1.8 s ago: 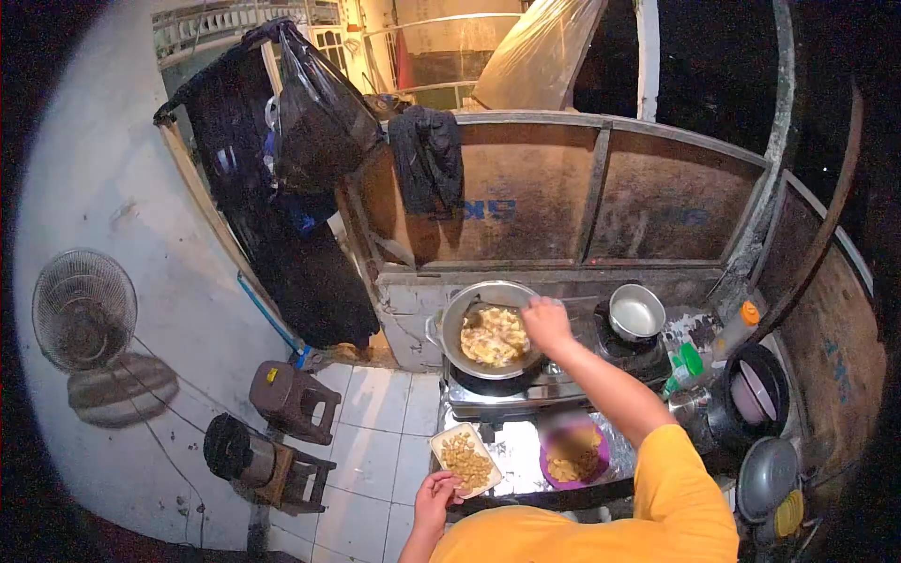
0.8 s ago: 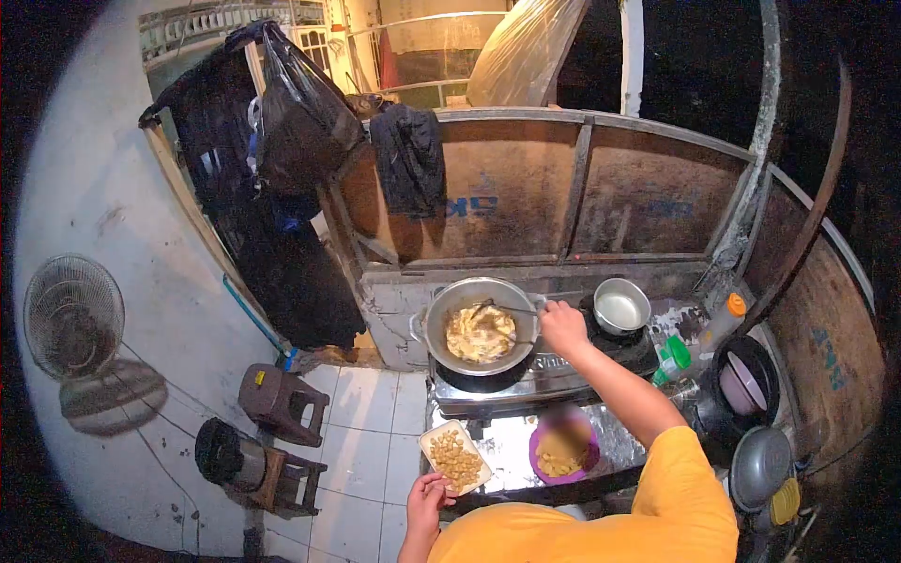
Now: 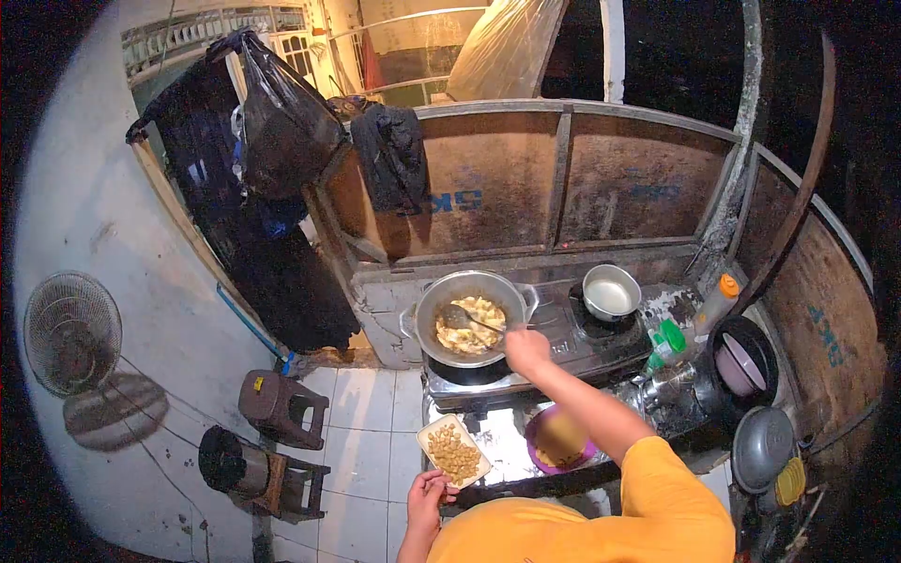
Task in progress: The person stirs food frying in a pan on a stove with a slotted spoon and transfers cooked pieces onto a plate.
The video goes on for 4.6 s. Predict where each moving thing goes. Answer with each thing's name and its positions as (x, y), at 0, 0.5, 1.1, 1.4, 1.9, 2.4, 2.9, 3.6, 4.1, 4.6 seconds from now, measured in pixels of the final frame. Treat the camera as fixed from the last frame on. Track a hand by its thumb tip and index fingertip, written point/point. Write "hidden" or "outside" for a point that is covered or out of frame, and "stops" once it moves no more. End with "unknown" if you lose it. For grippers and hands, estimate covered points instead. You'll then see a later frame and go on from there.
metal slotted spoon: (477, 322) (476, 329) (509, 304) (500, 302) (490, 309) (499, 311) (490, 313) (482, 311) (481, 314) (472, 316)
right hand: (514, 344)/(516, 346) (518, 348)/(520, 350) (529, 319)/(531, 321) (529, 319)/(530, 320) (522, 329)/(523, 330) (528, 330)/(529, 332) (516, 328)/(517, 331) (512, 321)/(514, 325) (504, 322)/(507, 325) (491, 327)/(494, 330)

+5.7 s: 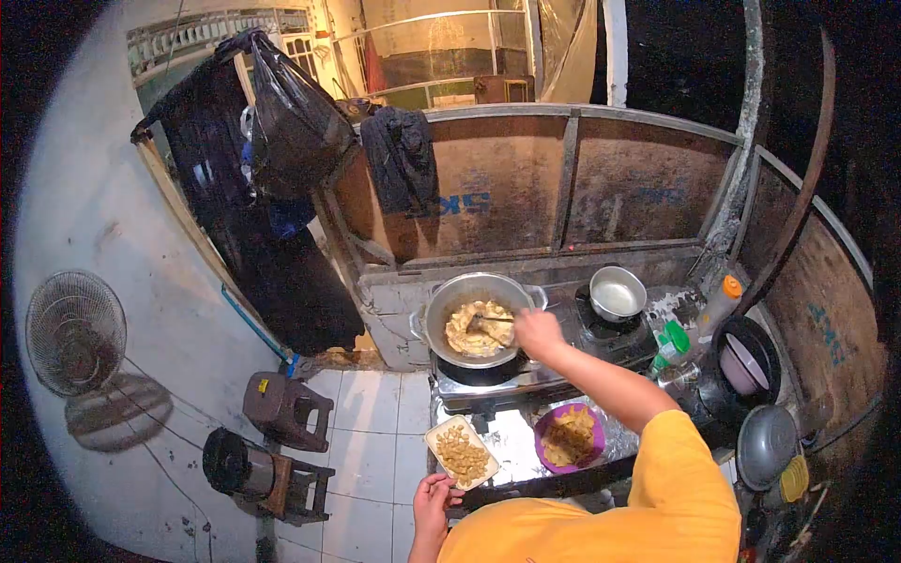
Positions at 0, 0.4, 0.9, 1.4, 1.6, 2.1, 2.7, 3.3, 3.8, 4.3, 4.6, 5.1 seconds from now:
metal slotted spoon: (493, 320) (516, 303) (513, 302) (504, 311) (512, 316) (502, 318) (499, 339) (504, 326) (499, 337) stops
right hand: (526, 329)/(527, 326) (548, 321)/(549, 321) (543, 319)/(545, 321) (534, 327)/(536, 328) (540, 324)/(543, 327) (539, 332)/(540, 332) (533, 349)/(536, 350) (543, 349)/(545, 349) (542, 356)/(545, 355) stops

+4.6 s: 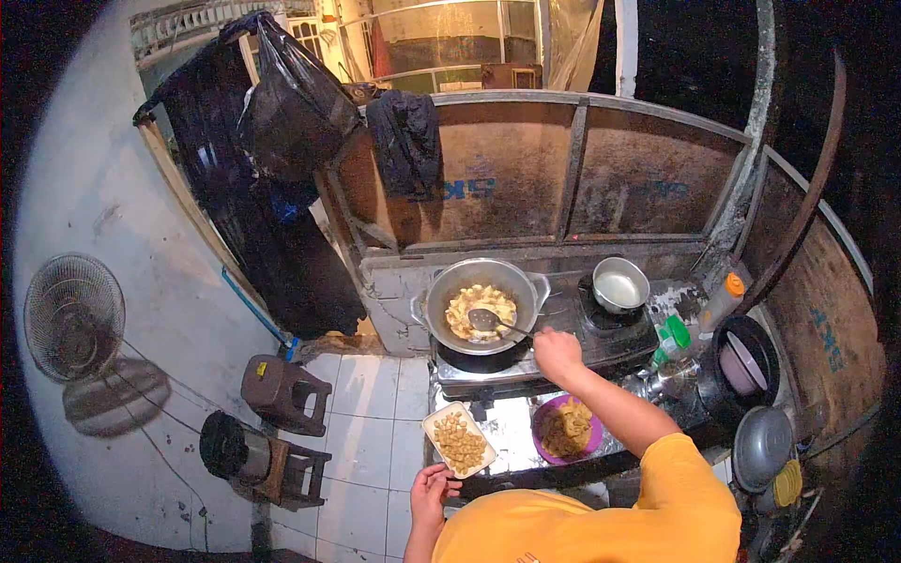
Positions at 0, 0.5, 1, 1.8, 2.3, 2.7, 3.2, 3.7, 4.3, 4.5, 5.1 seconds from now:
metal slotted spoon: (503, 325) (499, 324) (499, 320) (518, 294) (518, 281) (521, 313) (530, 285) (519, 277) (509, 276) (506, 281) (542, 292)
left hand: (444, 475)/(442, 469) (442, 477)/(439, 470) (441, 478)/(439, 469) (439, 470)/(438, 463) (442, 469)/(442, 462) (440, 471)/(438, 464) (441, 471)/(440, 464) (443, 473)/(441, 465) (439, 475)/(438, 467) (441, 471)/(440, 464) (481, 422)/(482, 421)
right hand: (542, 347)/(545, 347) (540, 346)/(542, 346) (540, 339)/(542, 339) (546, 305)/(549, 307) (544, 300)/(544, 300) (541, 301)/(545, 298) (565, 293)/(565, 289) (554, 288)/(555, 290) (546, 291)/(549, 291) (542, 290)/(544, 290) (578, 310)/(574, 306)

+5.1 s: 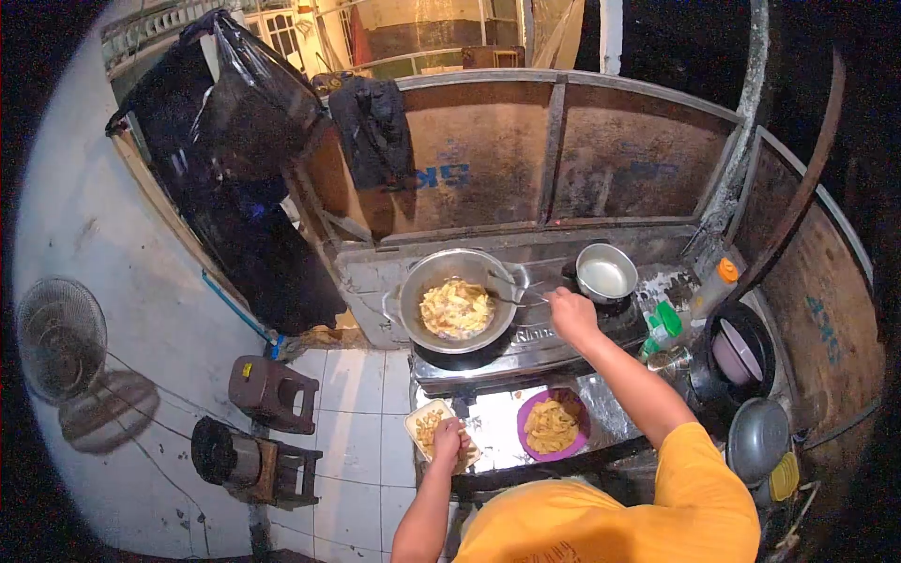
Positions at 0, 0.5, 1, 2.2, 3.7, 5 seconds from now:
metal slotted spoon: (517, 287) (538, 278) (529, 279) (472, 320) (494, 311) (488, 283)
left hand: (460, 423)/(461, 422) (471, 395)/(477, 400) (469, 394)/(472, 398) (363, 463)/(370, 456) (414, 478)/(415, 469) (414, 481)/(415, 473)
right hand: (557, 307)/(553, 302) (593, 307)/(583, 296) (583, 305)/(574, 294) (507, 343)/(508, 332) (536, 320)/(538, 321) (527, 304)/(528, 303)

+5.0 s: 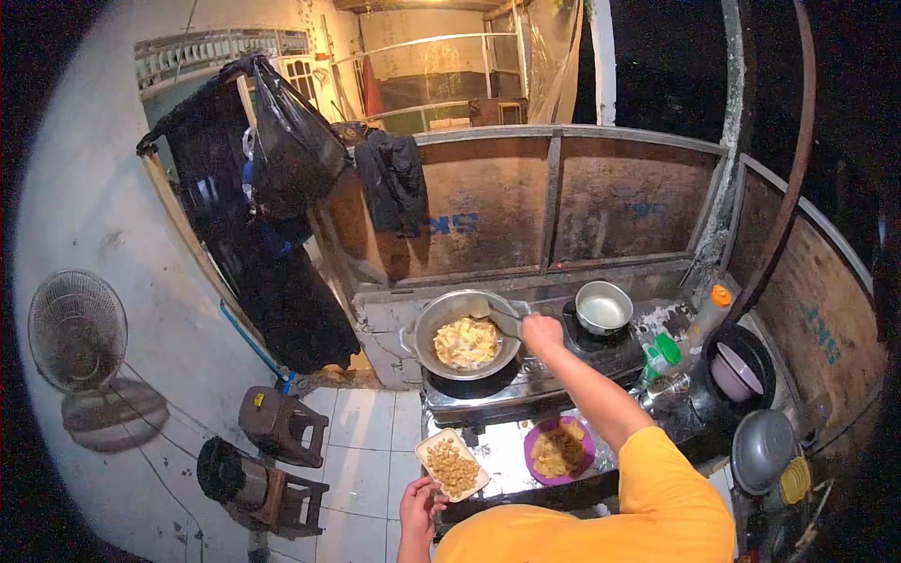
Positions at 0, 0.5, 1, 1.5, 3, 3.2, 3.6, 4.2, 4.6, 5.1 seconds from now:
metal slotted spoon: (496, 312) (494, 329) (493, 321) (485, 320) (494, 309) (489, 312) (484, 317) (475, 318) (458, 316) (452, 320)
right hand: (530, 330)/(531, 330) (517, 339)/(519, 340) (516, 333)/(519, 335) (512, 331)/(514, 332) (519, 324)/(521, 325) (512, 324)/(514, 326) (514, 329)/(515, 329) (499, 330)/(502, 331) (477, 314)/(483, 313) (469, 319)/(476, 317)

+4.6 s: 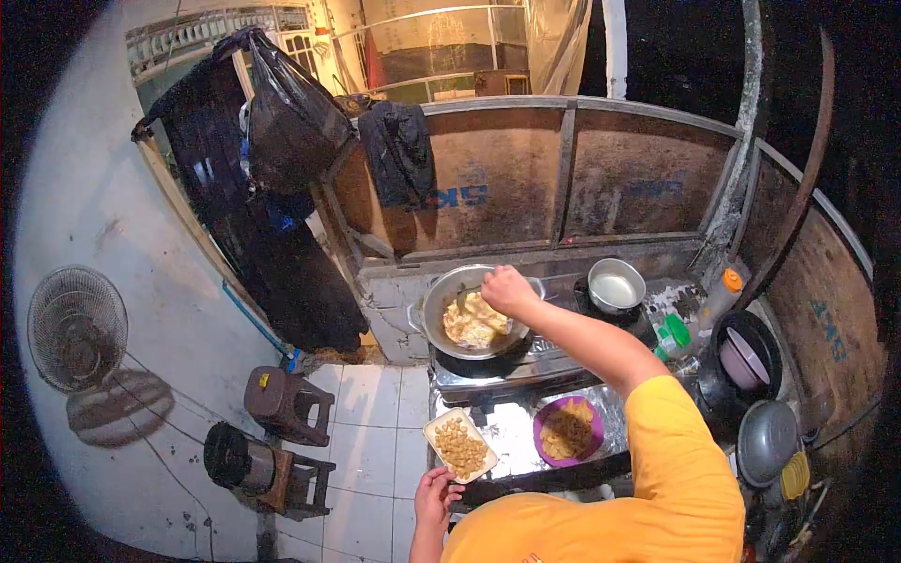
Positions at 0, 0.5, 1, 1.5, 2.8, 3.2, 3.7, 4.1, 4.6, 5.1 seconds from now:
metal slotted spoon: (470, 294) (464, 299) (482, 297) (481, 296) (511, 301) (528, 304) (512, 296) (500, 302) (508, 287) (501, 300)
right hand: (491, 293)/(496, 291) (482, 298)/(489, 296) (501, 293)/(507, 293) (504, 300)/(510, 298) (546, 305)/(546, 300) (570, 303)/(568, 302) (550, 303)/(550, 300) (539, 306)/(538, 303) (549, 301)/(548, 299) (526, 311)/(528, 313)

